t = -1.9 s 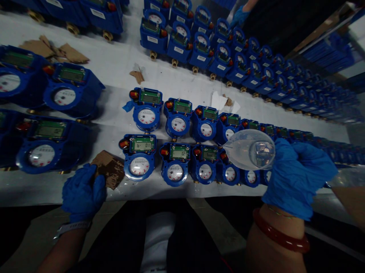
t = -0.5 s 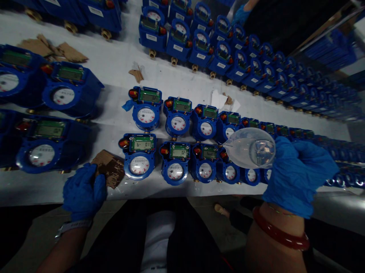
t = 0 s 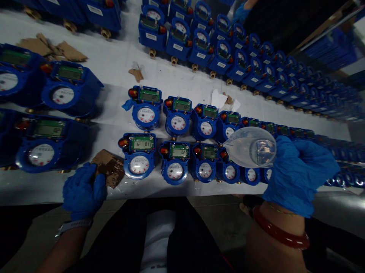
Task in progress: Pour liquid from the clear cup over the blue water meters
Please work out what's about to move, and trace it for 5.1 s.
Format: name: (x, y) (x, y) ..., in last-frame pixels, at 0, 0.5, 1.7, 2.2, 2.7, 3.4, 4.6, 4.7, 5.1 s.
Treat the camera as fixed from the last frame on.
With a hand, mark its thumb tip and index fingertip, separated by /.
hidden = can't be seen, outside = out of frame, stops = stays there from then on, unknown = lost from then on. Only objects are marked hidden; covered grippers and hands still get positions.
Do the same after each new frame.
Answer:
clear plastic measuring cup: (252, 147) (252, 147) (253, 148) (253, 148) (254, 149) (257, 151) (260, 154) stops
right hand: (278, 142)/(281, 159) (277, 142)/(279, 158) (280, 143)/(282, 159) (281, 143)/(283, 160) (281, 143)/(282, 159) (283, 145)/(284, 160) (283, 148)/(286, 165) (283, 149)/(285, 164) (285, 150)/(287, 167)

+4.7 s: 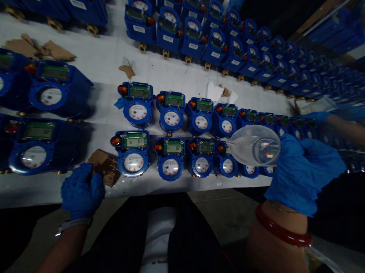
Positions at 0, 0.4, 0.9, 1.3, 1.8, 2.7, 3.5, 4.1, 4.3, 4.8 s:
clear plastic measuring cup: (255, 146) (256, 146) (258, 147) (259, 150) (258, 155) (255, 161) (246, 159) (239, 157) (238, 156) (238, 151)
right hand: (278, 139)/(280, 154) (280, 140)/(283, 157) (283, 141)/(284, 158) (284, 145)/(285, 160) (286, 151)/(286, 165) (282, 159)/(283, 171) (275, 158)/(276, 170) (267, 152)/(267, 165) (265, 151)/(266, 163) (265, 145)/(268, 161)

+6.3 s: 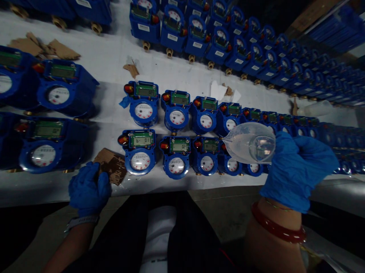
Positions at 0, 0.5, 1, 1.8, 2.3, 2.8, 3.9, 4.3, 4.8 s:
clear plastic measuring cup: (250, 143) (258, 142) (262, 142) stops
right hand: (277, 138)/(278, 152) (284, 134)/(287, 154) (292, 136)/(298, 156) (293, 137)/(297, 153) (293, 135)/(296, 153) (293, 134)/(293, 152) (294, 136)/(303, 155) (295, 137)/(301, 155) (293, 136)/(295, 153)

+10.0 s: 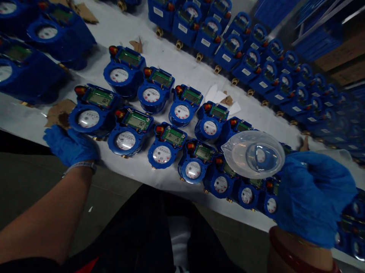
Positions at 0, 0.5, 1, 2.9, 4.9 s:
clear plastic measuring cup: (253, 155) (242, 152) (238, 153) (237, 151) hidden
left hand: (79, 132)/(55, 129) (79, 133)/(56, 129) (81, 129)/(57, 128) (79, 129)/(57, 126) (171, 163)/(153, 145)
right hand: (283, 161)/(284, 162) (266, 157)/(270, 156) (259, 157)/(260, 162) (257, 153)/(259, 155) unknown

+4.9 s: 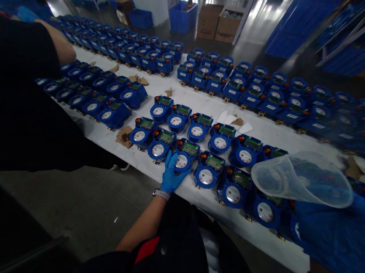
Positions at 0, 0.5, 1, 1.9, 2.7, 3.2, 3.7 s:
clear plastic measuring cup: hidden hidden (333, 131) (270, 131) hidden hidden hidden
white paper sheet: (238, 124) (238, 124) (238, 124) (238, 124) (232, 122) (229, 121) hidden
left hand: (188, 171)/(175, 154) (177, 164)/(175, 155) (180, 161)/(176, 157) (178, 168)/(174, 163) (182, 161)/(179, 160) (180, 161)/(176, 157) (180, 162)/(179, 159)

